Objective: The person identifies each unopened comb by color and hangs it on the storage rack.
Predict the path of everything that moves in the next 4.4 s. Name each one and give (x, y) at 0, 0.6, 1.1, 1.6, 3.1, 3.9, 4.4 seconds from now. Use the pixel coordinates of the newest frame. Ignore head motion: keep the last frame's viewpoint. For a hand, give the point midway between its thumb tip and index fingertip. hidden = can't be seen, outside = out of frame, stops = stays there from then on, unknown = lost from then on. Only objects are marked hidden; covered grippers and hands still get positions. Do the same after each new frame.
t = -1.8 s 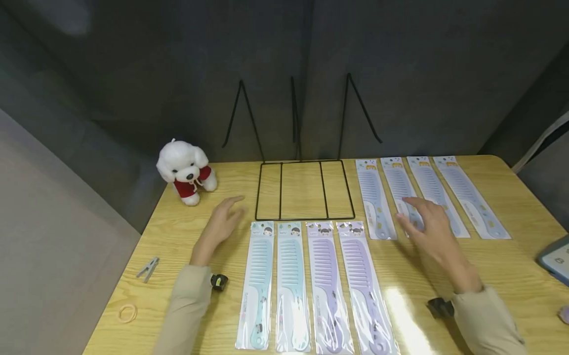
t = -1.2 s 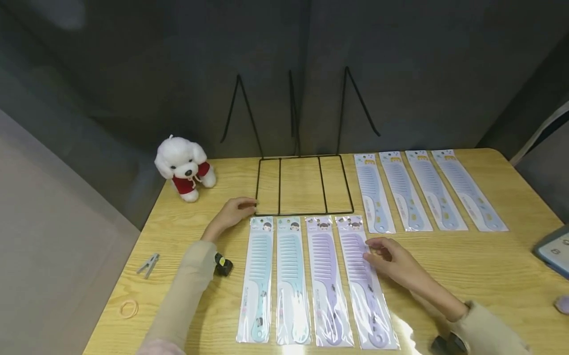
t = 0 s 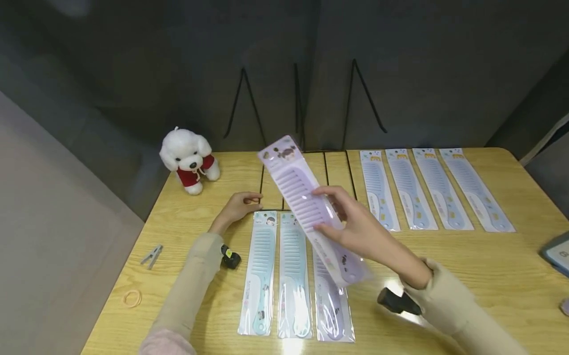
purple comb in clear packet: (313, 211) (265, 180) (253, 143) (249, 127) stops
purple comb in clear packet: (332, 291) (332, 291) (332, 291) (332, 291) (336, 271) (270, 197) (267, 189)
right hand: (322, 210) (277, 177) (267, 148) (274, 148) (341, 268) (294, 210) (288, 199)

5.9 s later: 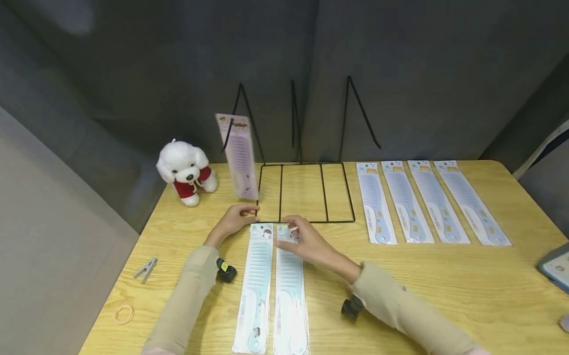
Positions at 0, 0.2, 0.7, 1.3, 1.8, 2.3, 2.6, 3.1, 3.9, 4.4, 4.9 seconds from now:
mint green comb in clear packet: (290, 289) (290, 289) (296, 290) (315, 278) (313, 217) (299, 183) (293, 159) (292, 113) stops
mint green comb in clear packet: (255, 287) (255, 287) (255, 287) (255, 287) (255, 287) (255, 287) (255, 287) (255, 287) (255, 287) (283, 297) (295, 301)
right hand: (287, 228) (293, 255) (297, 279) (320, 265) (324, 220) (310, 189) (303, 168) (306, 179) (263, 259) (280, 292) (294, 288)

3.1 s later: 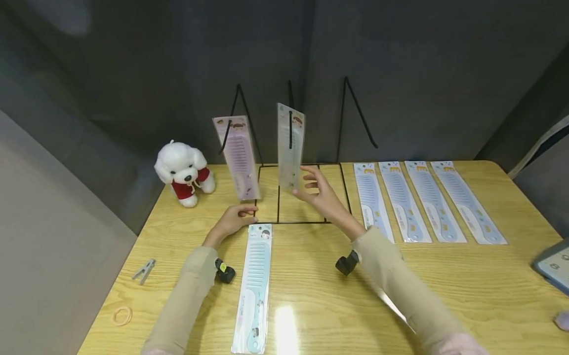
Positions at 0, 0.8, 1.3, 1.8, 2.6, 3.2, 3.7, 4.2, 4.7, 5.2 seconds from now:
mint green comb in clear packet: (254, 287) (254, 287) (282, 297) (294, 301) (300, 213) (291, 165) (290, 160) stops
right hand: (305, 179) (262, 260) (278, 292) (292, 288) (306, 204) (301, 164) (334, 177) (438, 187) (465, 201) (474, 206)

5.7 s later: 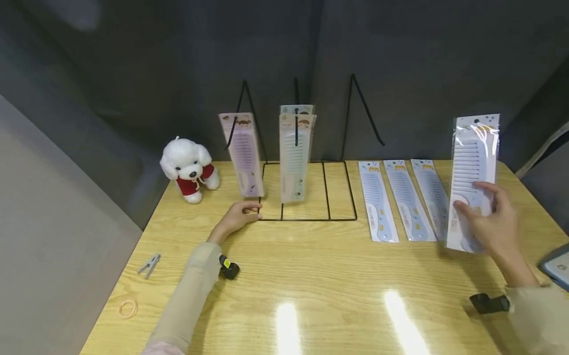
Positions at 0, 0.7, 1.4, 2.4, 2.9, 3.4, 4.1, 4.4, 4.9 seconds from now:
light blue comb in clear packet: (473, 182) (396, 214) (370, 185) (341, 143) stops
light blue comb in clear packet: (435, 197) (435, 197) (435, 197) (435, 197) (435, 197) (436, 201) (412, 175) (361, 199) (365, 205)
right hand: (470, 193) (403, 230) (376, 200) (384, 168) (438, 192) (445, 204) (430, 199) (398, 222) (390, 227)

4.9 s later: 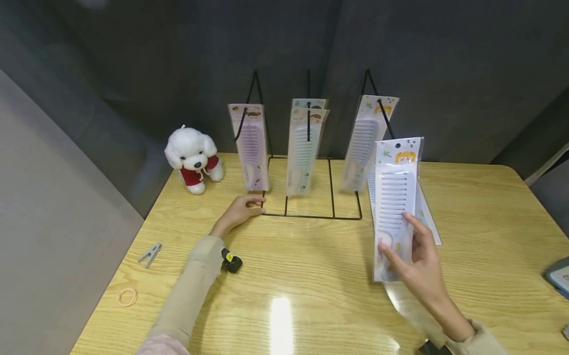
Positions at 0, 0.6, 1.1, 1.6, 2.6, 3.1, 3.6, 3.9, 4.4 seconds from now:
light blue comb in clear packet: (396, 209) (375, 161) (360, 142) stops
light blue comb in clear packet: (424, 210) (424, 210) (424, 210) (424, 210) (423, 196) (391, 198) (373, 160) (366, 151) (366, 151)
right hand: (398, 229) (377, 180) (381, 176) (421, 200) (415, 213) (391, 210) (376, 174) (383, 174) (379, 195)

